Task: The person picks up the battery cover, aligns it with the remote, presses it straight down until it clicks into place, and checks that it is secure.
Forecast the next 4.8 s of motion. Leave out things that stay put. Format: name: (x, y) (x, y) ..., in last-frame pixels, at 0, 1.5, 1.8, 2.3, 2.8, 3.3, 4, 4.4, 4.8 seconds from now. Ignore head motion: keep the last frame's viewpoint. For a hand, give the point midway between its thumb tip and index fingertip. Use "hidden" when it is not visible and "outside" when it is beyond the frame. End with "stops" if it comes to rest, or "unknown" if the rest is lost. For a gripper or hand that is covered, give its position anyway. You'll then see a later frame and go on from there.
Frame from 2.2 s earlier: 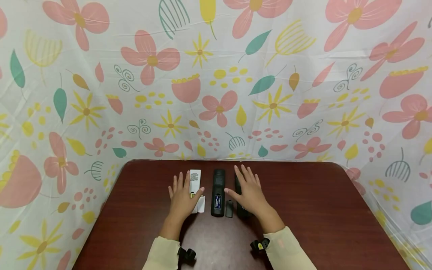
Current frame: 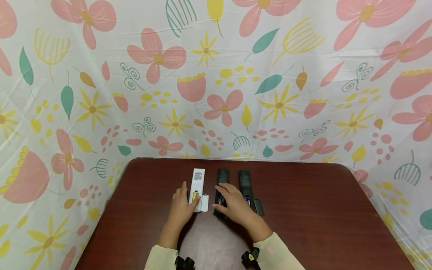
left hand: (199, 189) (201, 196) (202, 197) (203, 197) (203, 198) (203, 200) (201, 197) stops
right hand: (221, 196) (213, 200) (212, 201) stops

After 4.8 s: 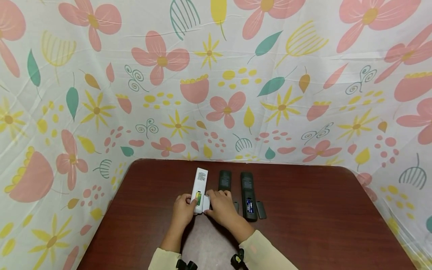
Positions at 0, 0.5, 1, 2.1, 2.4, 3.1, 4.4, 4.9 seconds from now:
white remote control: (199, 190) (199, 190) (199, 187) (205, 186) (208, 185) (212, 183) (217, 182) (217, 182)
white battery cover: (207, 203) (207, 203) (206, 203) (213, 199) (215, 197) (220, 195) (221, 190) (220, 191)
left hand: (202, 199) (202, 198) (202, 196) (209, 192) (211, 191) (216, 190) (222, 193) (223, 194)
right hand: (212, 204) (212, 203) (211, 202) (218, 198) (220, 195) (227, 191) (230, 184) (228, 186)

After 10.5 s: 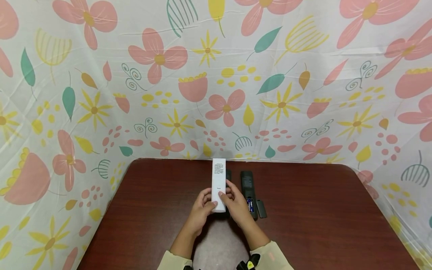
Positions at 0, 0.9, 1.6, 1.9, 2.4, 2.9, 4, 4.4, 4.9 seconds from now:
white remote control: (219, 184) (209, 183) (206, 185) (203, 187) (202, 188) stops
white battery cover: (219, 197) (210, 194) (206, 194) (203, 196) (202, 197) (200, 197) stops
left hand: (222, 195) (213, 193) (209, 192) (207, 193) (206, 194) (203, 195) stops
right hand: (229, 185) (222, 191) (217, 196) (214, 198) (211, 200) (208, 202) stops

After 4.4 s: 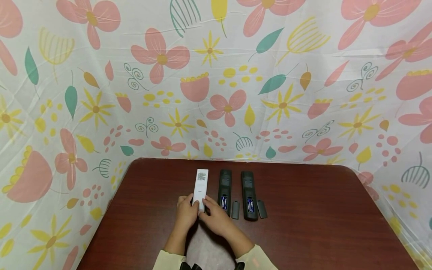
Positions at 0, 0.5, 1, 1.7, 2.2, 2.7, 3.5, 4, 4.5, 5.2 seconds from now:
left hand: (201, 197) (201, 195) (200, 193) (206, 193) (215, 195) (220, 197) (223, 202) stops
right hand: (208, 205) (208, 204) (211, 202) (219, 202) (224, 202) (232, 202) (239, 207) stops

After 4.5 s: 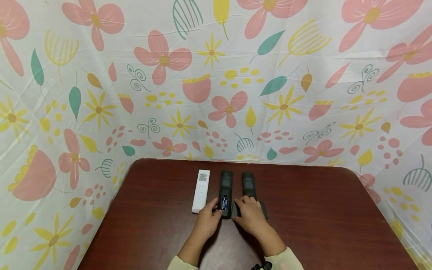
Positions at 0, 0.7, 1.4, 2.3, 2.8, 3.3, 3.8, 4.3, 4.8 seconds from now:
black battery cover: (236, 209) (235, 209) (236, 209) (236, 208) (236, 206) (236, 205) (236, 204) (236, 202) (237, 197)
right hand: (241, 209) (239, 209) (239, 209) (240, 208) (240, 206) (241, 205) (241, 202) (242, 195) (243, 192)

